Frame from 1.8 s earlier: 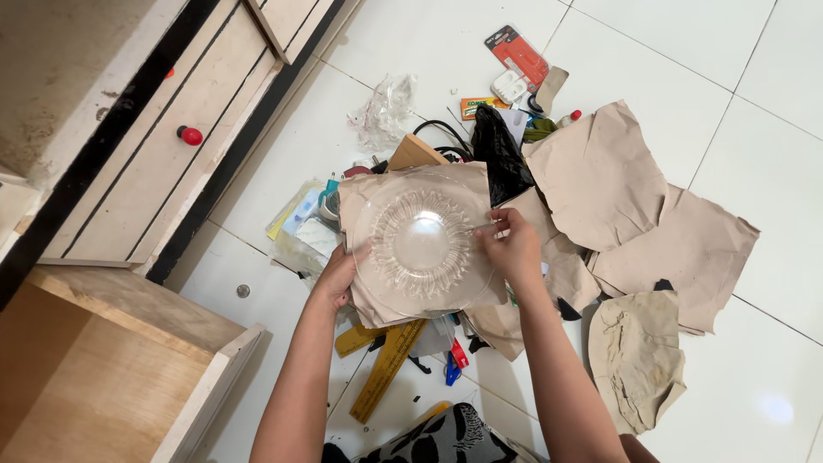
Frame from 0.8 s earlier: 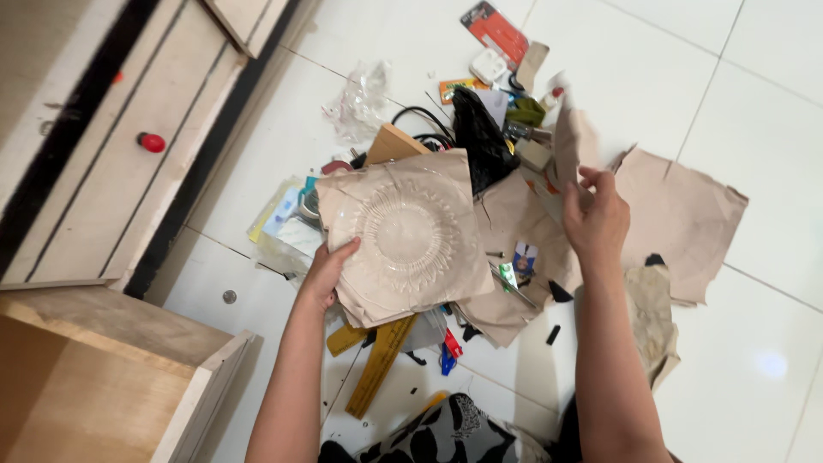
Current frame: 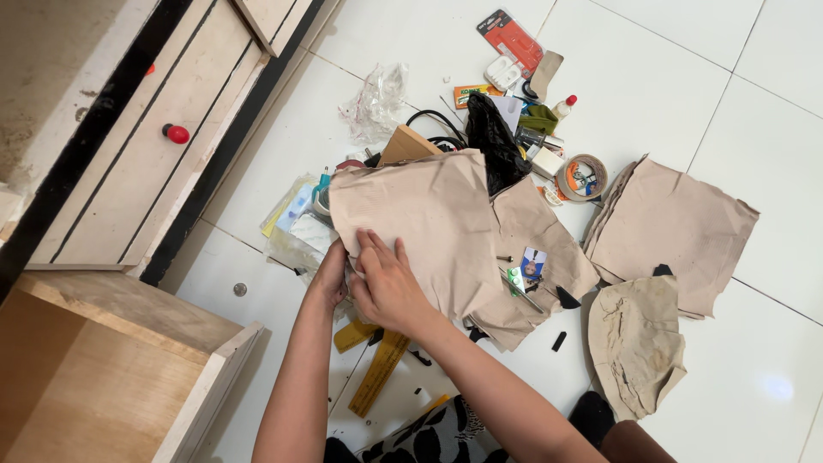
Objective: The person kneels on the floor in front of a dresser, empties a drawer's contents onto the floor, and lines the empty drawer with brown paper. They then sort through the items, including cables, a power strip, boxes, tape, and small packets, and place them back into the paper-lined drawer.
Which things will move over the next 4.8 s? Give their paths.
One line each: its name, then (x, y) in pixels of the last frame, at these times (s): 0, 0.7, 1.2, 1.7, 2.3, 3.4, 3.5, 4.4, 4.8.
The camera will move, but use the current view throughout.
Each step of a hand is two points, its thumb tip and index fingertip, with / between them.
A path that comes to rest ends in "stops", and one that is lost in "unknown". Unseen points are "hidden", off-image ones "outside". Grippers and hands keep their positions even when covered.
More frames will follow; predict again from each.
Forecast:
clear glass plate: hidden hidden hidden (588, 234) (562, 167) (410, 234) stops
left hand: (351, 230)/(371, 228) (362, 242)/(373, 238) (365, 240)/(375, 238) (366, 240)/(378, 237) (363, 238)/(375, 234) (344, 229)/(363, 227) (365, 239)/(368, 233) stops
right hand: (357, 278)/(363, 249) (563, 196)/(553, 187) (564, 234)/(562, 218) (595, 221)/(602, 221) (655, 178)/(660, 183) (458, 230)/(486, 196) (465, 230)/(488, 197) (587, 247)/(619, 243) (588, 247)/(610, 244)

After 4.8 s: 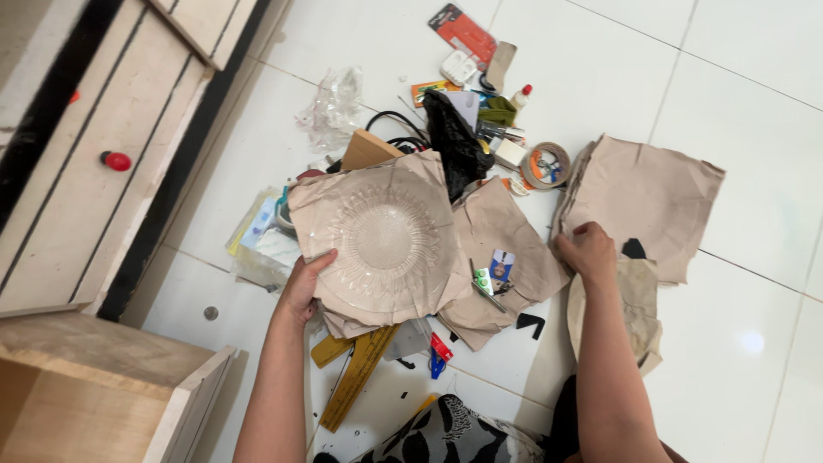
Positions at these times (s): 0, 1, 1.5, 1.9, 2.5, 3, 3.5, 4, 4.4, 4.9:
stack of brown paper and plates: (379, 247) (328, 245) (387, 242) (394, 239) (408, 227) (266, 261) (161, 361) (145, 361) (143, 364) (138, 370)
brown paper sheet: (379, 242) (311, 223) hidden hidden hidden hidden hidden hidden hidden hidden
brown paper sheet: (643, 206) (406, 226) (376, 231) (384, 237) (396, 241) (203, 317) (97, 409) (100, 393) (105, 391) (110, 385)
left hand: (334, 252)/(335, 242) (329, 250)/(335, 237) (323, 244)/(335, 236) (323, 243)/(339, 238) (330, 249)/(344, 233) (74, 438)/(87, 383) outside outside outside (28, 455)/outside
right hand: (556, 233)/(578, 227) (354, 293)/(359, 281) (329, 296)/(340, 279) (321, 286)/(341, 272) (434, 231)/(459, 230) (218, 284)/(242, 203) (25, 418)/(35, 344) (6, 407)/(34, 341) (48, 398)/(85, 347) (57, 390)/(72, 365)

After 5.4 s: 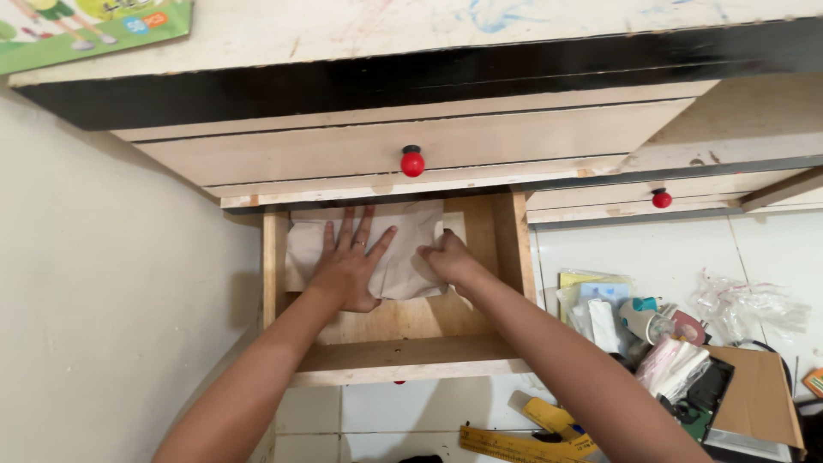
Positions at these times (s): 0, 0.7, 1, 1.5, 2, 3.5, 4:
stack of brown paper and plates: (373, 252) (356, 260) (367, 247) stops
brown paper sheet: (373, 250) (355, 253) (361, 240) stops
left hand: (377, 306)/(395, 225) (432, 315)/(404, 237) (535, 384)/(500, 361) outside outside outside outside
right hand: (417, 244)/(427, 236) (610, 328)/(611, 274) outside outside outside outside outside

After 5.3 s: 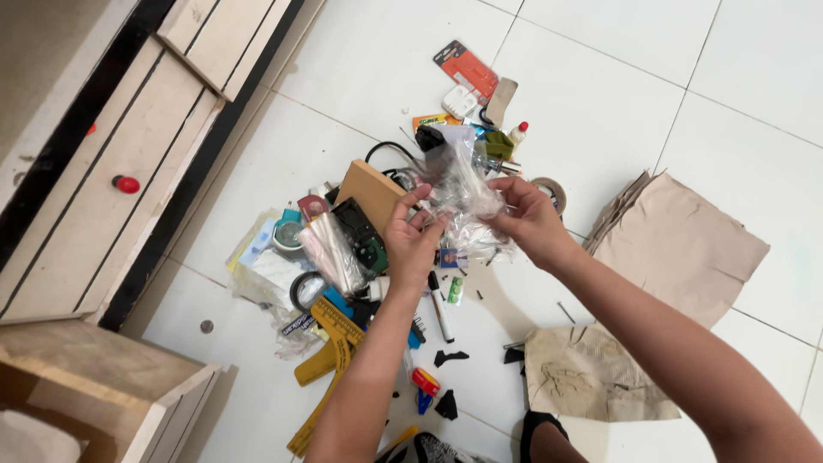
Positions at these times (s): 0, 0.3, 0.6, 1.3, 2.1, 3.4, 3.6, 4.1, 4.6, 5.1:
crumpled clear plastic bag: (457, 180) (362, 172) (386, 141) stops
small clear plastic bag: (476, 219) (535, 210) (510, 221) (503, 245) (510, 264) (497, 269) (475, 279) (493, 309) (488, 338) (483, 336)
left hand: (447, 219)/(430, 190) (356, 207)/(333, 186) (391, 188)/(356, 167) (428, 235)/(429, 239) (443, 265)/(433, 262) (488, 304)/(477, 296) (466, 295)/(449, 275) (466, 290)/(469, 286) (471, 321)/(456, 302) (468, 313)/(457, 306)
right hand: (484, 216)/(486, 189) (564, 210)/(573, 171) (537, 235)/(542, 184) (602, 247)/(597, 246) (630, 264)/(619, 274) (520, 286)/(522, 268) (503, 285)/(500, 276) (508, 287)/(492, 294) (494, 339)/(488, 329) (496, 331)/(493, 310)

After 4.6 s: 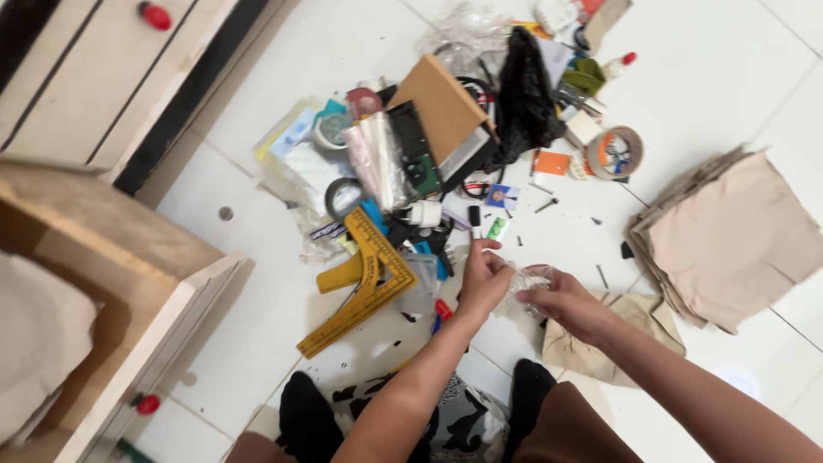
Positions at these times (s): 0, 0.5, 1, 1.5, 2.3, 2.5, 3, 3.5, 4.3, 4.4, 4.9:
small clear plastic bag: (527, 288) (524, 286) (527, 284) (495, 258) (488, 244) (488, 245) (491, 251) (490, 241) (508, 275) (497, 271) (468, 242)
long metal bolt: (545, 302) (545, 302) (545, 302) (545, 302) (545, 302) (545, 302) (543, 300) (540, 297) (503, 274) hidden hidden
left hand: (514, 268)/(502, 246) (515, 260)/(504, 250) (514, 287)/(516, 268) (477, 263)/(473, 252) (473, 250)/(464, 235) (472, 255)/(463, 230) (491, 260)/(486, 224) (482, 253)/(467, 215) (510, 288)/(503, 240) (500, 285)/(491, 235) (474, 265)/(460, 212)
right hand: (533, 291)/(526, 279) (540, 283)/(539, 262) (535, 292)/(531, 264) (609, 269)/(607, 258) (564, 222)/(547, 213) (557, 223)/(550, 213) (509, 255)/(500, 238) (556, 298)/(544, 286) (517, 285)/(514, 263) (543, 244)/(542, 225) (520, 236)/(524, 228)

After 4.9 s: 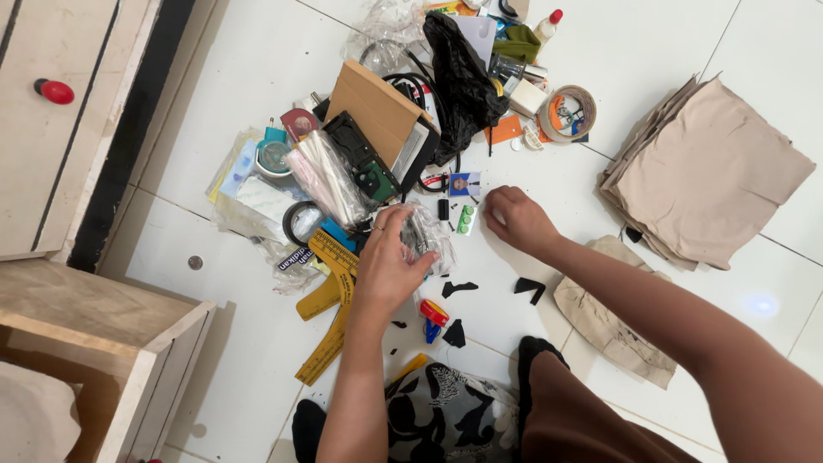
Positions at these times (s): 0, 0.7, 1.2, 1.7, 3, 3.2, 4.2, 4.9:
small clear plastic bag: (427, 237) (464, 240) (508, 255) (520, 279) (516, 264) (502, 260) (519, 261) (519, 261)
yellow set square ruler: (341, 293) (341, 293) (341, 293) (341, 293) (341, 293) (341, 293) (341, 293) (423, 213)
yellow set square ruler: (316, 300) (316, 300) (316, 300) (316, 300) (316, 300) (316, 300) (314, 287) (180, 209)
small blue ID photo: (464, 184) (464, 184) (464, 184) (460, 177) (508, 175) stops
white marker with black cap: (444, 215) (444, 215) (444, 215) (444, 215) (486, 228) (493, 223) (524, 197) (524, 197)
left hand: (437, 259)/(412, 209) (478, 259)/(459, 207) (524, 282)/(498, 225) (525, 310)/(509, 244) (515, 291)/(495, 237) (501, 285)/(484, 241) (298, 329)/(297, 334) (205, 297)/(205, 257)
right hand: (488, 216)/(490, 207) (476, 255)/(476, 249) (514, 148)/(512, 137) (466, 209)/(443, 207) (460, 215)/(459, 201) (469, 238)/(458, 225) (425, 275)/(401, 246) (466, 179)/(464, 167)

